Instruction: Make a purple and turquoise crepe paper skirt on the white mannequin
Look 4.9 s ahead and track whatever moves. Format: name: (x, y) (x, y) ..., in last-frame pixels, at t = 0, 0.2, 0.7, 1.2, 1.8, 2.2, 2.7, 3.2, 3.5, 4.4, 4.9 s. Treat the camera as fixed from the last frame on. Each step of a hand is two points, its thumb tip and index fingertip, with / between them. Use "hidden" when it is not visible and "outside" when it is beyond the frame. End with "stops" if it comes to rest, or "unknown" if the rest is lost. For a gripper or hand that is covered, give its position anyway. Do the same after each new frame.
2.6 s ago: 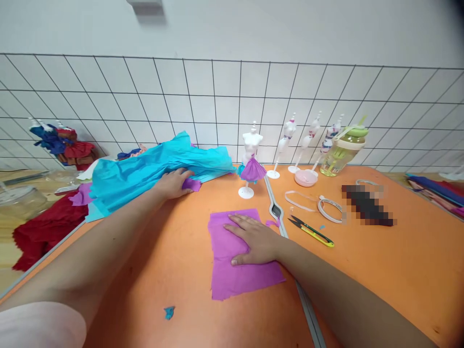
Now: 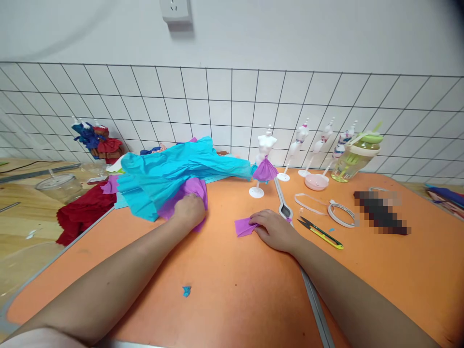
large purple crepe paper sheet: (188, 195) (187, 188) (219, 176) (210, 186) (181, 184) (179, 189) stops
small purple crepe paper piece: (245, 227) (245, 227) (255, 232) (253, 238) (252, 239) (257, 235) (254, 235) (251, 235) (252, 233) (248, 234) (249, 230)
tiny purple paper scrap: (289, 221) (289, 221) (289, 221) (289, 221) (289, 221) (351, 271) (260, 240) (217, 202) hidden hidden hidden
left hand: (200, 205)/(196, 205) (202, 195)/(191, 191) (250, 250)/(252, 234) (220, 198)/(212, 194) (194, 188)/(179, 186) (232, 212)/(226, 213) (268, 224)/(272, 230) (221, 206)/(221, 206) (202, 191)/(203, 185) (233, 222)/(238, 214) (254, 262)/(248, 249)
right hand: (258, 228)/(249, 226) (257, 228)/(249, 225) (255, 225)/(252, 228) (256, 225)/(251, 226) (255, 227)/(250, 226) (321, 242)/(332, 246) (285, 233)/(284, 219) (254, 235)/(251, 224) (258, 242)/(256, 238) (255, 250)/(251, 245) (260, 246)/(252, 242)

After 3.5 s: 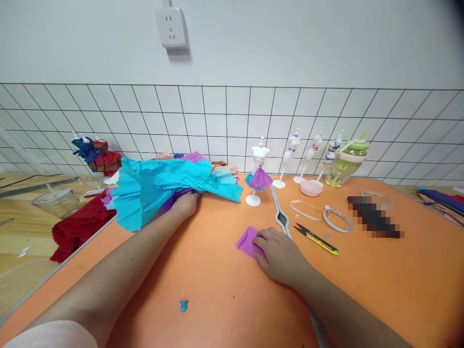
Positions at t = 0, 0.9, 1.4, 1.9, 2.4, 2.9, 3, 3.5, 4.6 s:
left hand: (201, 201)/(201, 195) (232, 232)/(237, 223) (253, 272)/(247, 258) (248, 257)/(245, 254) (244, 252)/(243, 254) (243, 251)/(243, 254) (243, 251)/(242, 253) (243, 249)/(243, 252) (240, 243)/(242, 238)
right hand: (256, 251)/(254, 247) (254, 259)/(250, 254) (258, 255)/(251, 251) (256, 254)/(251, 249) (256, 250)/(254, 255) (256, 249)/(254, 254) (257, 249)/(255, 256) (256, 247)/(255, 255) (261, 243)/(262, 250)

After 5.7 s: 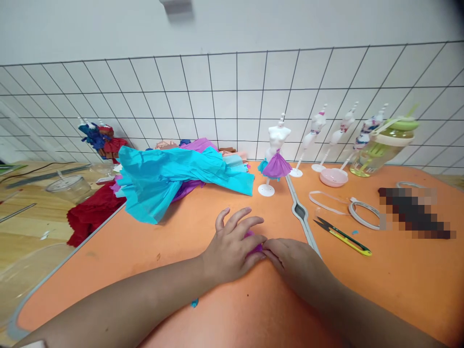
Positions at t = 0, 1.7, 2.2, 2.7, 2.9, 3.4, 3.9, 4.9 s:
small purple crepe paper piece: (257, 245) (252, 246) (253, 240) (256, 249) (257, 248) (257, 250) (257, 255) (256, 257)
left hand: (263, 251)/(264, 242) (262, 247)/(263, 250) (259, 237)/(259, 241) (264, 247)/(264, 251) (264, 249)/(266, 252) (266, 249)/(268, 253) (268, 246)/(266, 252) (257, 234)/(264, 229)

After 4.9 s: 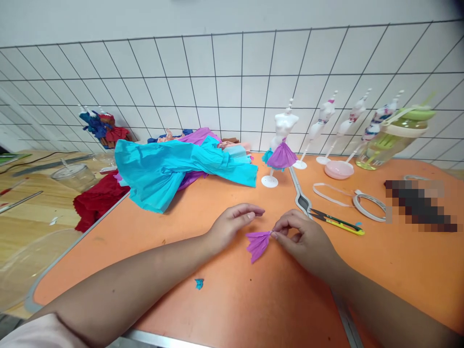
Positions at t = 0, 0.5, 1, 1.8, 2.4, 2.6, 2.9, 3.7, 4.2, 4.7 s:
small purple crepe paper piece: (259, 244) (259, 234) (254, 238) (255, 239) (256, 250) (261, 248) (259, 241) (266, 246) (265, 232) (264, 243)
left hand: (261, 221)/(267, 217) (268, 234)/(267, 237) (265, 227)/(264, 229) (268, 228)/(266, 232) (268, 235)/(270, 241) (270, 232)/(273, 232) (268, 226)/(263, 229) (272, 234)/(267, 230) (268, 230)/(266, 211) (270, 229)/(269, 228)
right hand: (274, 233)/(274, 237) (270, 237)/(269, 239) (273, 233)/(268, 225) (271, 232)/(273, 237) (270, 243)/(270, 246) (273, 232)/(271, 237) (276, 227)/(267, 212) (272, 233)/(274, 237) (270, 232)/(274, 232) (270, 234)/(270, 236)

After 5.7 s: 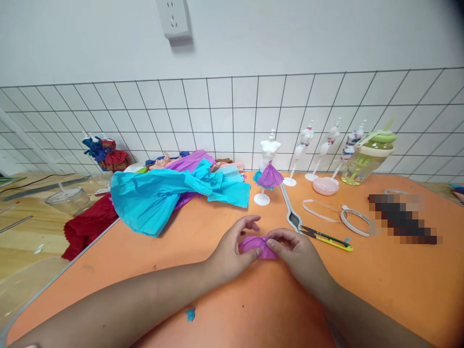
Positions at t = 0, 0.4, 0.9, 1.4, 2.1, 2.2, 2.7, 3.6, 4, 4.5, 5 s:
small purple crepe paper piece: (259, 248) (253, 256) (273, 228) (266, 208) (268, 206) (267, 204) (263, 207) (262, 208) (263, 208) (253, 202) (249, 207)
white mannequin with paper skirt: (268, 168) (267, 167) (257, 182) (252, 193) (254, 191) (254, 191) (255, 193) (257, 194) (257, 193) (249, 189) (245, 190)
left hand: (261, 242)/(256, 216) (279, 164)/(253, 151) (263, 202)/(262, 178) (246, 207)/(264, 185) (265, 214)/(263, 187) (264, 212)/(263, 188) (258, 214)/(264, 191) (259, 215)/(265, 195) (257, 215)/(268, 188) (257, 205)/(257, 188) (248, 210)/(254, 176)
right hand: (267, 240)/(266, 241) (266, 243)/(262, 245) (282, 210)/(278, 213) (269, 193)/(268, 195) (268, 193)/(267, 196) (268, 194)/(267, 196) (265, 196)/(267, 196) (268, 192)/(276, 194) (273, 187)/(273, 190) (263, 200)/(266, 201) (267, 196)/(265, 195)

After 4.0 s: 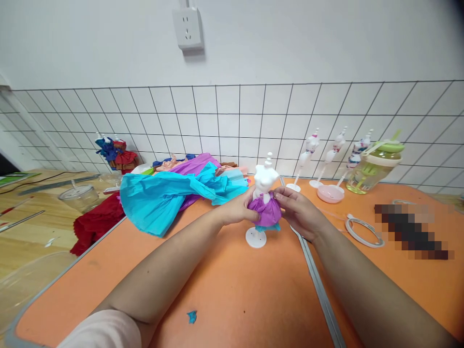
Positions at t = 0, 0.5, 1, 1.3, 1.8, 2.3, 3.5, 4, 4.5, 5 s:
small purple crepe paper piece: (267, 213) (257, 206) (253, 211) (254, 216) (248, 209) (249, 205) (270, 176) stops
white mannequin with paper skirt: (262, 197) (254, 194) (250, 194) (257, 200) (255, 197) (255, 193) (275, 168) stops
yellow and black snips: (323, 242) (323, 242) (323, 242) (323, 242) (323, 242) (323, 242) (322, 238) (317, 237) (310, 242) (312, 239)
left hand: (261, 220)/(272, 193) (262, 210)/(262, 193) (252, 214)/(259, 180) (256, 216)/(268, 193) (260, 201)/(262, 185) (259, 194)/(262, 177) (278, 164)/(269, 149) (203, 218)/(207, 214) unknown
right hand: (278, 192)/(278, 196) (267, 205)/(270, 206) (272, 201)/(270, 200) (264, 210)/(268, 208) (265, 211)/(273, 207) (274, 210)/(275, 195) (319, 242)/(311, 237) (311, 238)/(321, 244) (306, 241)/(314, 244) (305, 240)/(309, 240)

